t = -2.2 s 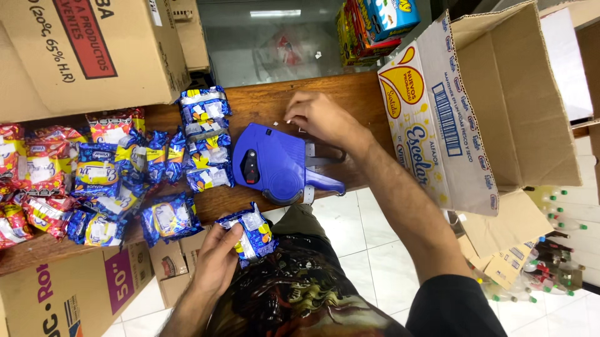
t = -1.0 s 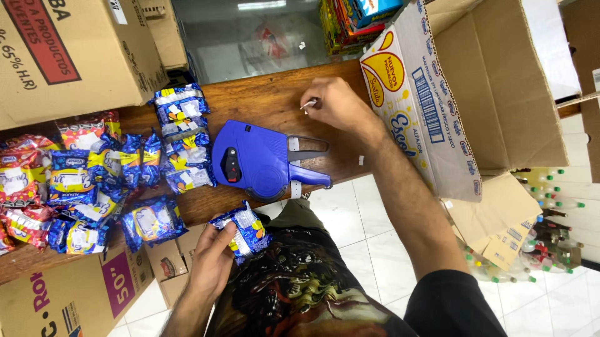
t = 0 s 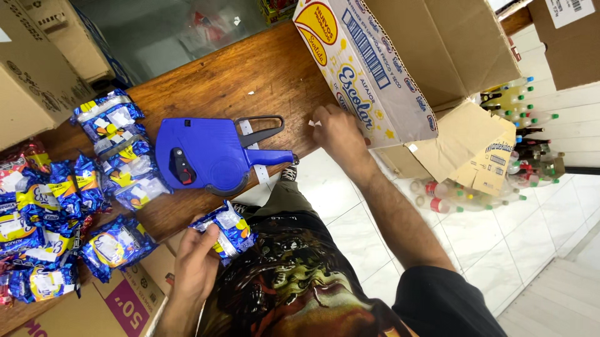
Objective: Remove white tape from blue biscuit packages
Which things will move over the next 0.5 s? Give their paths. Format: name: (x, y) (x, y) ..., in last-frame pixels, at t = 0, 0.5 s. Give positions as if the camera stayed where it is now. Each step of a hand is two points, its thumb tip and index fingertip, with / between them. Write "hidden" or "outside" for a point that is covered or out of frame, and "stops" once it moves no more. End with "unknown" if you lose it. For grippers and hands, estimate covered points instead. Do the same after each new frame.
blue biscuit package: (226, 232) (248, 225)
left hand: (213, 227)/(218, 216) (237, 219)/(242, 210)

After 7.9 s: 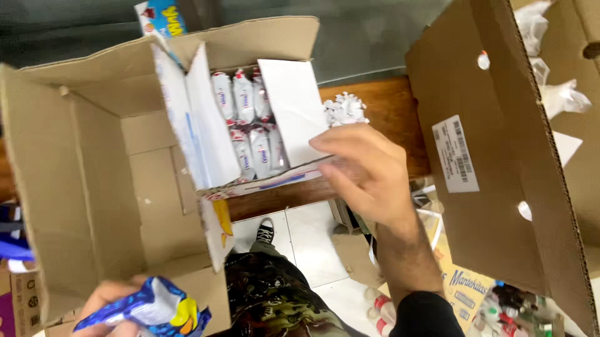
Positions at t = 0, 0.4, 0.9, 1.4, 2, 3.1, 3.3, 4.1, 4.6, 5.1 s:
blue biscuit package: (150, 309) outside outside outside outside outside outside stops
blue price label gun: (11, 234) (11, 234) (11, 234) outside (23, 212) (6, 215) stops
left hand: (133, 329)/(143, 298) outside outside outside outside outside outside outside outside outside
right hand: (319, 162)/(313, 146) (155, 308)/(136, 286) outside (37, 253)/outside (63, 250)/(26, 215) outside outside outside outside outside

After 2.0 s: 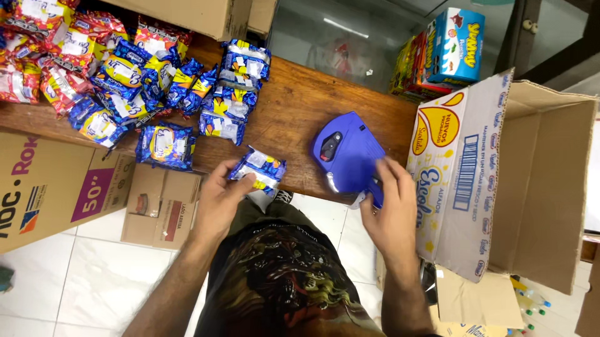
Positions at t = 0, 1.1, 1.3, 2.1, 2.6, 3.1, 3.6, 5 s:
blue biscuit package: (260, 169) (300, 94) stops
blue biscuit package: (243, 73) (243, 73) (243, 73) (250, 67) (254, 66) (256, 100) (251, 123) (269, 178)
left hand: (252, 176)/(246, 164) (247, 183)/(251, 169) (247, 185)/(250, 172) (242, 192)/(243, 181) (220, 185)/(220, 178) (224, 137)/(215, 111) (240, 138)/(237, 113) (257, 196)/(258, 178)
right hand: (365, 198)/(372, 163) (301, 117)/(304, 79) (283, 86)/(278, 57) (259, 70)/(262, 52) (260, 73)/(257, 53) (265, 99)/(262, 71) (278, 139)/(277, 122) (273, 177)/(276, 165)

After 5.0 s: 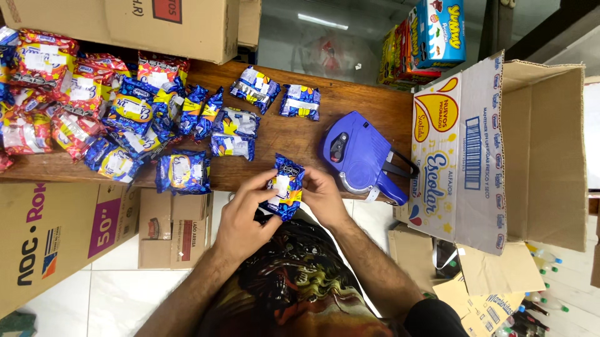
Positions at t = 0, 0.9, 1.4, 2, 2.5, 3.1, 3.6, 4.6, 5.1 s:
blue biscuit package: (284, 188) (262, 168) (265, 169) (267, 165) (265, 166) (263, 166) (270, 166) (278, 170) (275, 171)
left hand: (276, 208)/(276, 191) (251, 185)/(249, 178) (260, 188)/(253, 181) (267, 188)/(254, 180) (267, 188)/(253, 180) (267, 189)/(252, 183) (267, 185)/(256, 179) (266, 182)/(264, 181) (259, 182)/(260, 182)
right hand: (286, 186)/(287, 174) (294, 178)/(291, 167) (272, 180)/(273, 171) (276, 185)/(277, 176) (276, 182)/(277, 171) (273, 175)/(274, 174) (284, 173)/(287, 172) (292, 171)/(283, 166) (287, 171)/(284, 177)

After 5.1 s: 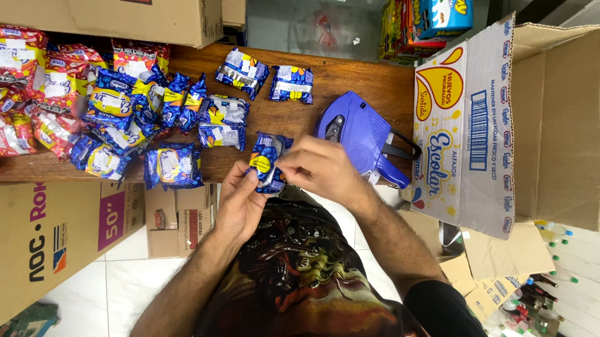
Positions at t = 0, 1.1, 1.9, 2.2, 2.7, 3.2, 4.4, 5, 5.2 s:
blue biscuit package: (268, 162) (266, 165) (265, 163) (263, 164) (264, 166) (265, 164) (280, 156) (282, 163) (281, 163)
small white tape piece: hidden (282, 162) (336, 121) (336, 121) (367, 90) (394, 62) hidden hidden hidden
left hand: (254, 174)/(255, 173) (245, 178)/(248, 173) (240, 175)/(246, 168) (240, 176)/(245, 170) (241, 177)/(247, 171) (245, 176)/(250, 168) (258, 172)/(266, 148) (274, 178)/(268, 158) (274, 173)/(265, 159)
right hand: (280, 162)/(277, 169) (284, 165)/(281, 160) (374, 87)/(374, 80) (366, 98)/(362, 93) (340, 122)/(341, 118) (379, 84)/(388, 83) (303, 159)/(299, 150) (303, 167)/(303, 163) (299, 171)/(300, 169)

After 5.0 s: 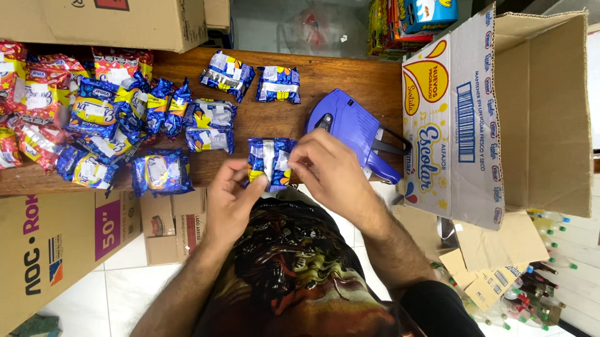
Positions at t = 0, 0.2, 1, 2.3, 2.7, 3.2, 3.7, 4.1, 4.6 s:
small white tape piece: hidden hidden hidden hidden (283, 161) (366, 92) (373, 89) (375, 87) (378, 85)
left hand: (263, 178)/(257, 159) (263, 173)/(253, 159) (256, 172)/(247, 161) (266, 177)/(255, 166) (270, 177)/(257, 166) (269, 176)/(257, 163) (278, 175)/(265, 161) stops
right hand: (291, 166)/(290, 162) (287, 170)/(287, 168) (314, 158)/(315, 154) (291, 163)/(293, 154) (285, 161)/(283, 160) (368, 93)/(374, 86) (377, 85)/(379, 78) (386, 82)/(378, 90) (375, 87)/(374, 77)

